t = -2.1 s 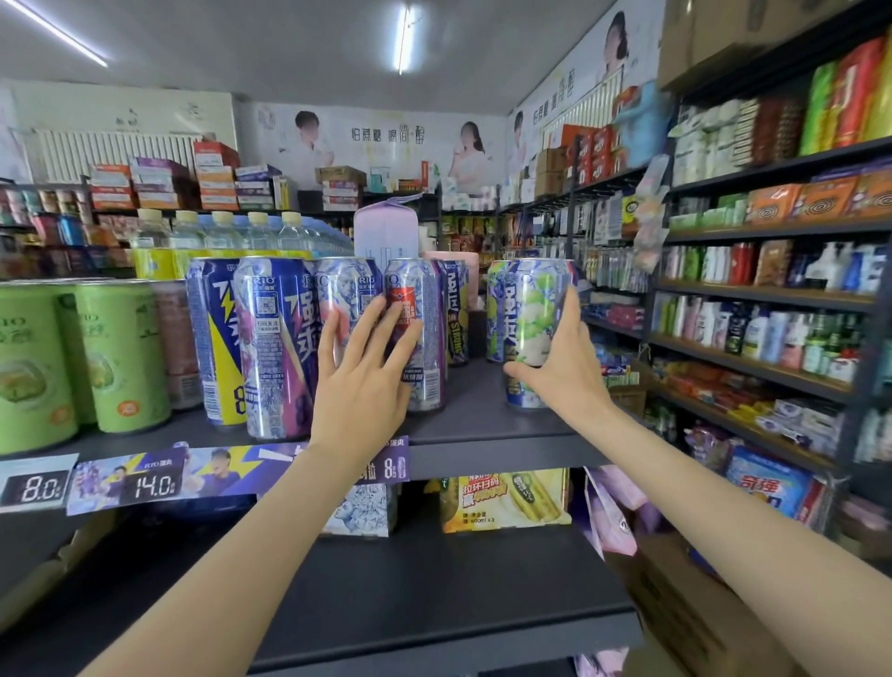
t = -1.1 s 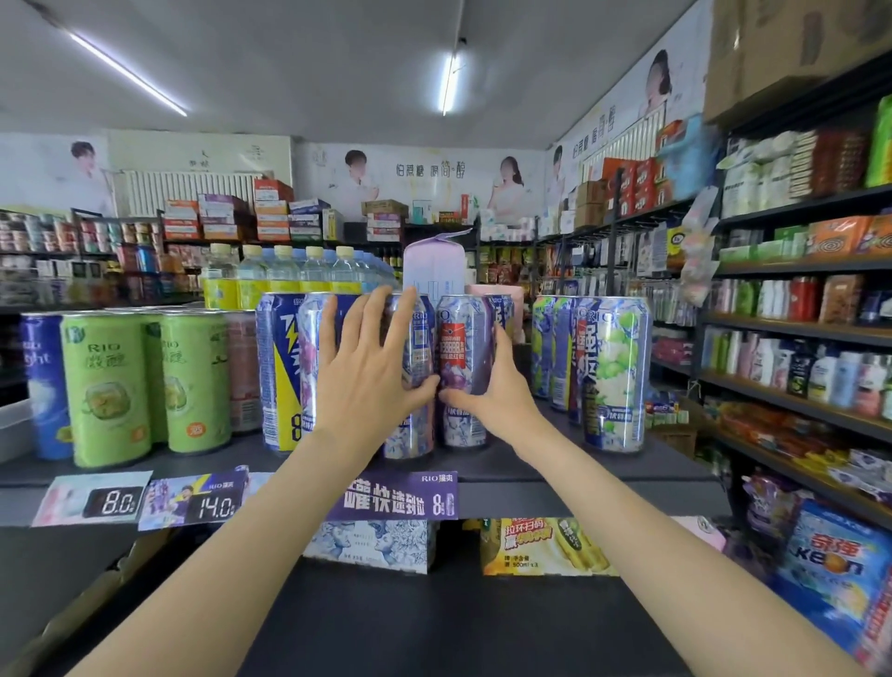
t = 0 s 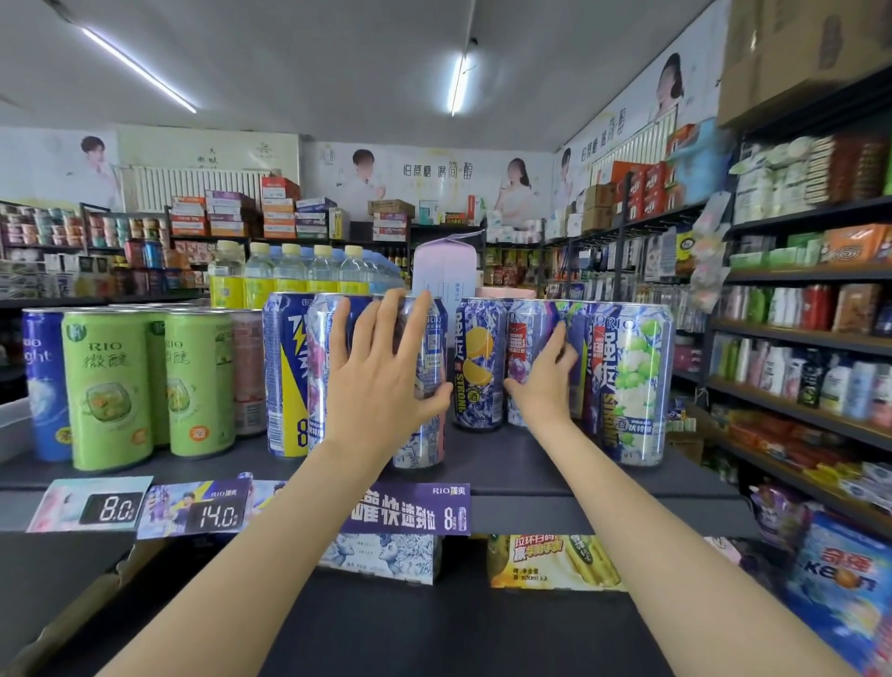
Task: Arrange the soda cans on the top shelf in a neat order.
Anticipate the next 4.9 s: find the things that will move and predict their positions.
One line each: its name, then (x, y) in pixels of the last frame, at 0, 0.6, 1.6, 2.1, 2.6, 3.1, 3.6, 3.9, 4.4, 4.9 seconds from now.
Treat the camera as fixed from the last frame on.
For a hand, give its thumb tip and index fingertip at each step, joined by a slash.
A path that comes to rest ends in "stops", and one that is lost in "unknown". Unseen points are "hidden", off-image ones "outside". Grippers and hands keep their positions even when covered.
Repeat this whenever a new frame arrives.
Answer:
blue can with green grapes: (634, 384) (634, 384) (634, 384) (634, 384) (634, 384) (634, 384) (634, 384) (634, 384) (634, 384) (606, 386)
blue grape can with red label: (531, 357) (552, 352) (552, 352) (552, 352) (514, 357) (480, 357) (467, 357) (461, 358) (468, 362) (468, 362)
blue can with lemon picture: (479, 363) (474, 365) (461, 352) (465, 350) (465, 350) hidden hidden hidden hidden hidden
right hand: (507, 377)/(561, 319) (443, 354)/(455, 301) (457, 353)/(451, 298) (521, 337)/(519, 273) (479, 355)/(491, 301) (453, 351)/(474, 296) (445, 414)/(477, 380) (441, 414)/(470, 380) (558, 381)/(567, 331) (568, 413)/(619, 369)

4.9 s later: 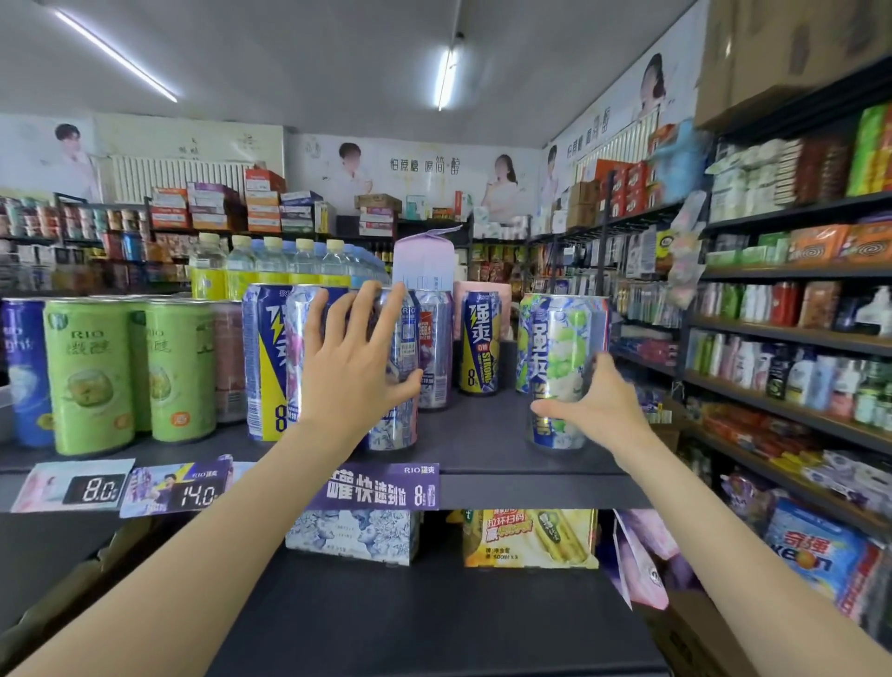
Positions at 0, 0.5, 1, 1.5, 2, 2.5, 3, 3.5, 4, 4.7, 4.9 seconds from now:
blue can with green grapes: (560, 371) (481, 348) (484, 351) (481, 348) (482, 345) hidden hidden hidden hidden hidden hidden
blue peach Strong can: (396, 370) (396, 370) (396, 370) (396, 370) (389, 370) (465, 363) (482, 360) (485, 359) (486, 358) (484, 357) (469, 350)
blue and purple Strong can: (300, 349) (300, 349) (300, 349) (300, 349) (321, 369) (324, 371) (395, 365) (427, 361) stops
left hand: (411, 363)/(386, 286) (406, 365)/(385, 287) (411, 362)/(387, 289) (411, 362)/(387, 289) (338, 407)/(285, 347) (352, 417)/(287, 369) (409, 406)/(372, 371) (445, 412)/(398, 378) (451, 412)/(402, 384) (419, 394)/(402, 377) (320, 347)/(325, 335)
right hand: (532, 399)/(581, 359) (465, 377)/(502, 354) (468, 392)/(507, 369) (467, 399)/(501, 370) (383, 378)/(408, 353) (434, 403)/(464, 367) (463, 391)/(500, 363) (457, 407)/(499, 376) (460, 408)/(498, 380) (468, 391)/(504, 357) (426, 364)/(451, 329)

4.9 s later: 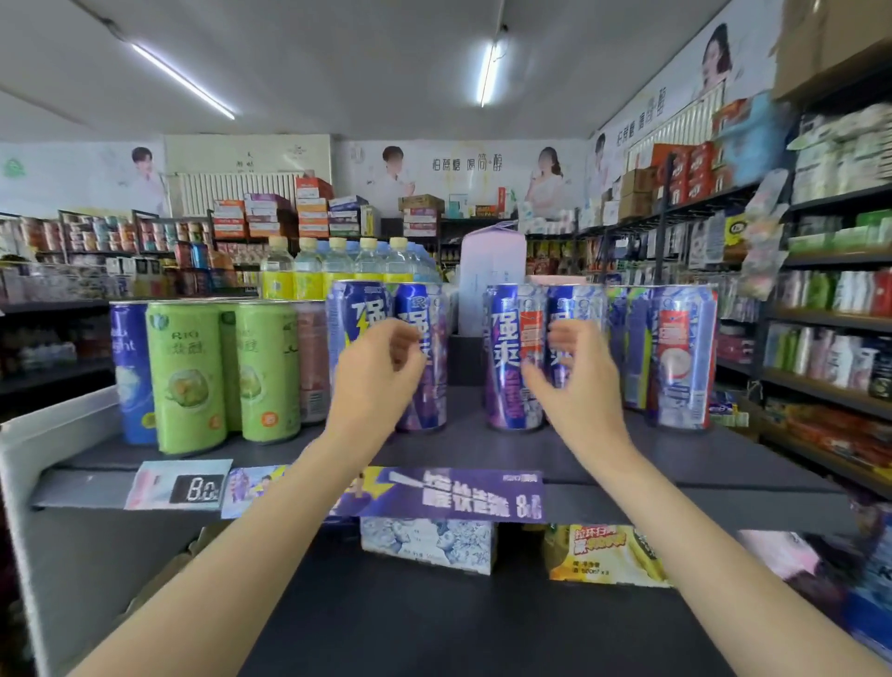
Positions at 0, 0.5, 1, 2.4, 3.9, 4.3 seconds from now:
blue peach Strong can: (574, 318) (574, 318) (574, 318) (574, 318) (572, 351) (573, 348)
blue and yellow Strong can: (355, 314) (368, 357) (359, 355) (355, 356) (453, 357) (460, 354)
blue and purple Strong can: (422, 356) (435, 350) (445, 339) (443, 329) hidden hidden
blue and yellow-green Strong can: hidden hidden (419, 338) (398, 342) (402, 327) (402, 327)
left hand: (412, 343)/(415, 331) (389, 404)/(345, 378) (377, 399)/(342, 377) (367, 397)/(337, 373) (461, 402)/(438, 375) (469, 397)/(445, 368)
right hand: (522, 361)/(548, 323) (417, 394)/(461, 358) (429, 375)/(477, 352) (383, 403)/(404, 367) (517, 397)/(607, 326) (515, 393)/(606, 322)

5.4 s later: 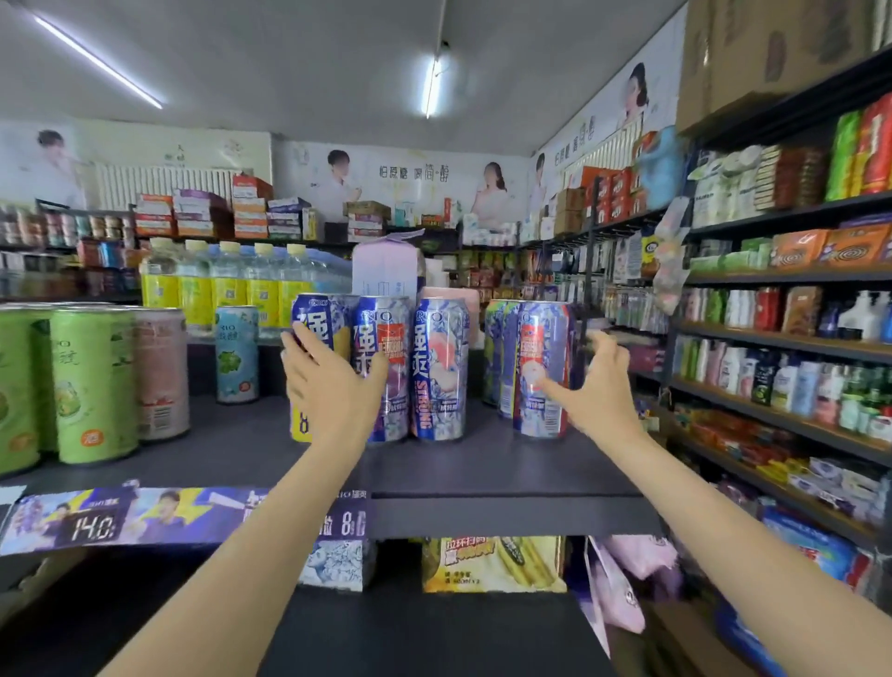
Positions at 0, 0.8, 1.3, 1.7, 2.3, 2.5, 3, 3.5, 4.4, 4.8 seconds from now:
blue lychee can: (542, 368) (481, 381) (268, 380) (266, 364) (290, 351) (289, 349) (275, 338) (275, 338) (275, 338) hidden
blue and lime Strong can: (507, 357) (507, 357) (507, 357) (507, 357) (507, 357) (507, 357) (507, 357) (526, 359) (301, 364) (238, 373)
left hand: (374, 351)/(291, 320) (325, 347)/(281, 328) (276, 408)/(277, 364) (278, 384)/(261, 353) (301, 387)/(270, 334) (302, 385)/(270, 332) (300, 311)/(289, 286) (345, 376)/(323, 327) (240, 396)/(249, 365) (213, 434)/(238, 385)
right hand: (533, 376)/(582, 336) (461, 427)/(482, 374) (237, 436)/(291, 384) (312, 368)/(322, 355) (284, 370)/(306, 294) (285, 369)/(308, 294) (434, 315)/(483, 272) (497, 377)/(548, 358) (262, 401)/(314, 333) (197, 402)/(262, 359)

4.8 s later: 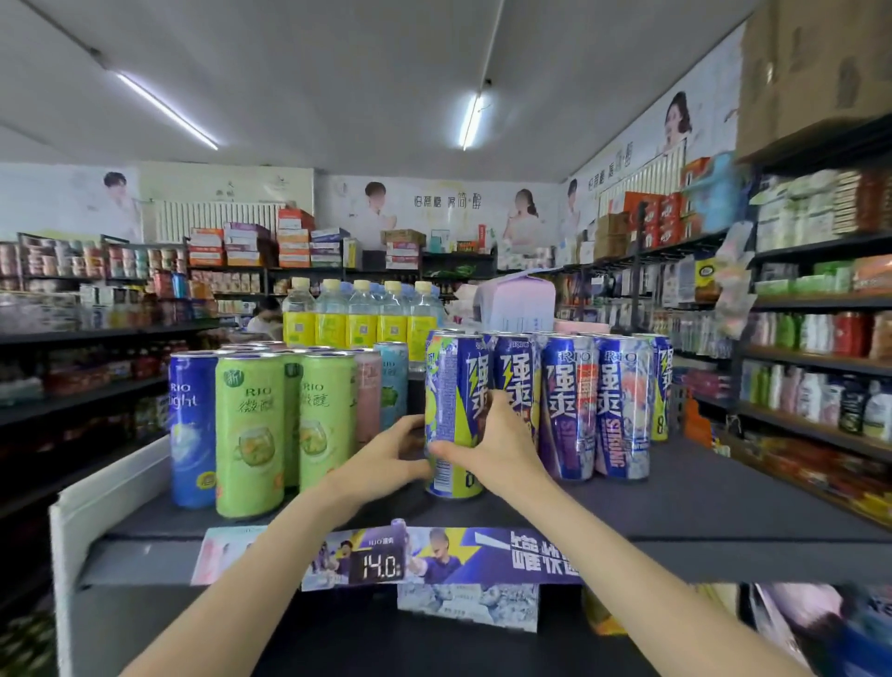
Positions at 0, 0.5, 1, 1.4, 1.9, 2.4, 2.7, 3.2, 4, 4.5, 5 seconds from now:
blue and lime Strong can: (456, 413) (455, 401) (448, 390) (448, 390) (448, 390) (448, 390) (448, 390) (448, 390) hidden hidden hidden
blue and lime Strong can: (658, 388) (658, 388) (658, 388) (657, 384) (673, 395) (598, 370) (486, 417) (468, 415) (455, 407) stops
left hand: (428, 472)/(440, 423) (466, 463)/(437, 426) (503, 345)/(462, 311) (561, 366)/(489, 325) (543, 389)/(479, 339) (433, 428)/(412, 367) (414, 482)/(388, 423) (499, 475)/(420, 415) (474, 466)/(446, 411) (473, 475)/(446, 426) (474, 474)/(443, 426)
right hand: (428, 442)/(470, 399) (632, 369)/(643, 351) (654, 384)/(697, 366) (631, 390)/(675, 369) (643, 413)/(688, 389) (547, 402)/(597, 363) (450, 441)/(530, 392) (532, 419)/(569, 400) (520, 438)/(556, 383) (518, 446)/(551, 386) (563, 441)/(602, 415)

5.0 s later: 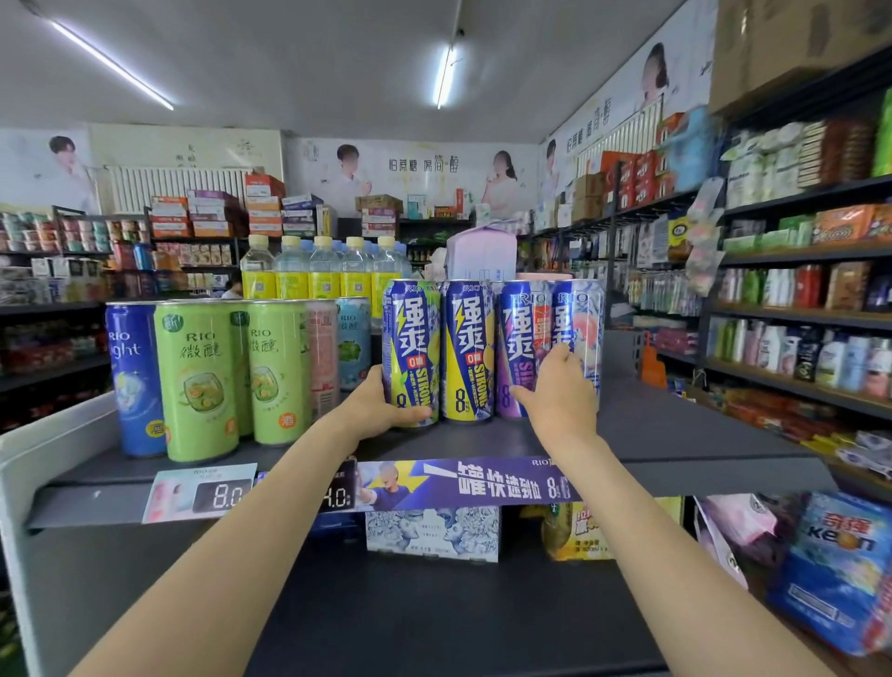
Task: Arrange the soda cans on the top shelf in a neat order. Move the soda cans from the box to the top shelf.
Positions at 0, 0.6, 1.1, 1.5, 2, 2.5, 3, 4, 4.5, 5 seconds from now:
blue and lime Strong can: (411, 353) (408, 350) (410, 351) (408, 351) (389, 345) (389, 345) (389, 345) hidden hidden hidden
blue RIO Light can: (137, 378) (137, 378) (137, 378) (137, 378) (137, 378) (140, 376) (156, 373) stops
light green RIO can: hidden hidden hidden hidden hidden hidden (170, 348) (170, 348) (190, 343) (202, 336)
left hand: (429, 415)/(401, 373) (429, 414)/(397, 375) (431, 384)/(406, 372) (429, 387)/(398, 372) (208, 345)/(231, 324) (150, 372)/(144, 322) (139, 341)/(144, 321) (202, 332)/(218, 292) (227, 342)/(238, 291) (221, 340)/(240, 294)
right hand: (516, 381)/(554, 355) (538, 386)/(598, 341) (534, 386)/(587, 357) (539, 382)/(589, 354) (349, 353)/(377, 286) (268, 374)/(310, 287) (210, 314)/(244, 254) (118, 318)/(145, 277) (185, 332)/(207, 293) (193, 332)/(221, 289)

